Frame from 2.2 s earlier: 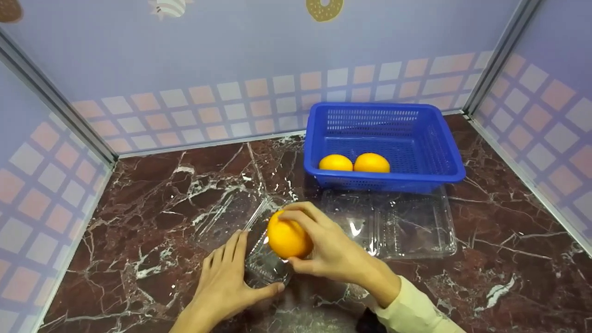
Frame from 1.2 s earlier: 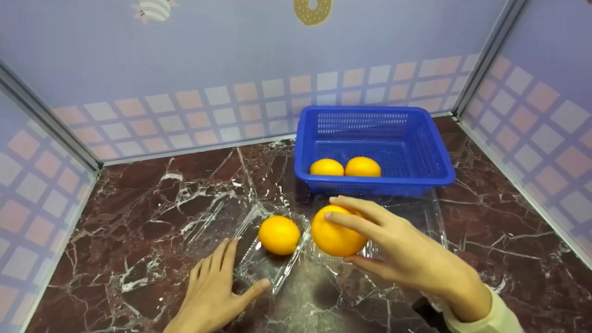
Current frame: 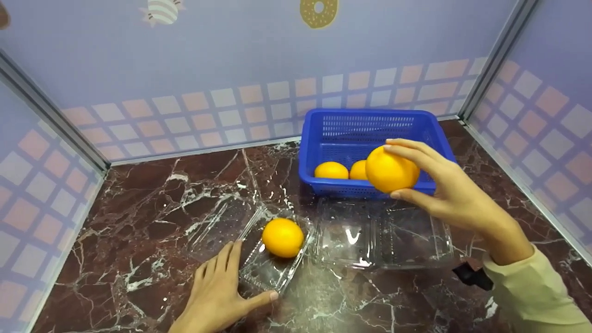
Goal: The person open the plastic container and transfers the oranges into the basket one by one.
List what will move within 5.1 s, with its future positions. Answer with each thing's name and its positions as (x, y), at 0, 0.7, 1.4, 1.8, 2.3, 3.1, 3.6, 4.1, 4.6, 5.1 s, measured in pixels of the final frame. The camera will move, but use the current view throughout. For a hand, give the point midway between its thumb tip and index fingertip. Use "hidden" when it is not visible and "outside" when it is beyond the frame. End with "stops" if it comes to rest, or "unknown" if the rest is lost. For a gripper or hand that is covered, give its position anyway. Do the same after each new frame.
orange: (392, 169) (406, 155) (408, 159) (407, 162) (404, 169) stops
right hand: (384, 170) (397, 152) (401, 148) (402, 151) (398, 158) stops

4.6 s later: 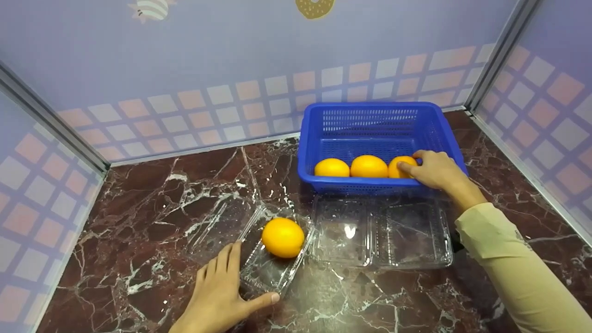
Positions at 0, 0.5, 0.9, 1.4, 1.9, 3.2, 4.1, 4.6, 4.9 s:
right hand: (403, 156) (403, 155) (404, 151) (401, 145) (383, 155) (368, 176) (317, 204) (293, 219) (283, 227)

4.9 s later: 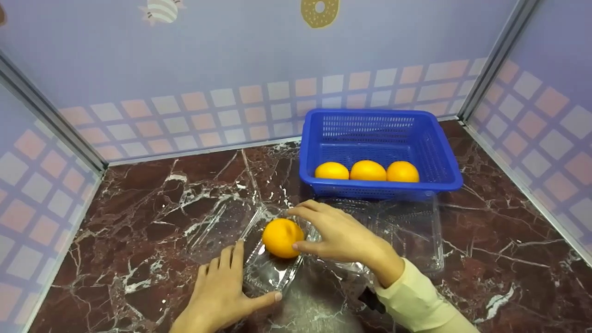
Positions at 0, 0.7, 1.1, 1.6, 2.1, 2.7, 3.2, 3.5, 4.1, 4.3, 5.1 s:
orange: (283, 238) (281, 237) (280, 237) (278, 239) (272, 251) stops
right hand: (285, 227) (271, 238) (274, 237) (272, 238) (267, 249) stops

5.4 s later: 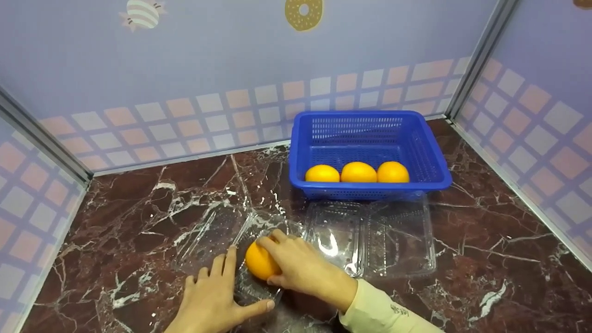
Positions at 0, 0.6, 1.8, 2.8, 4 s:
orange: (264, 259) (264, 252) (288, 196) (311, 156) (335, 134)
right hand: (259, 258) (257, 250) (282, 195) (306, 153) (330, 130)

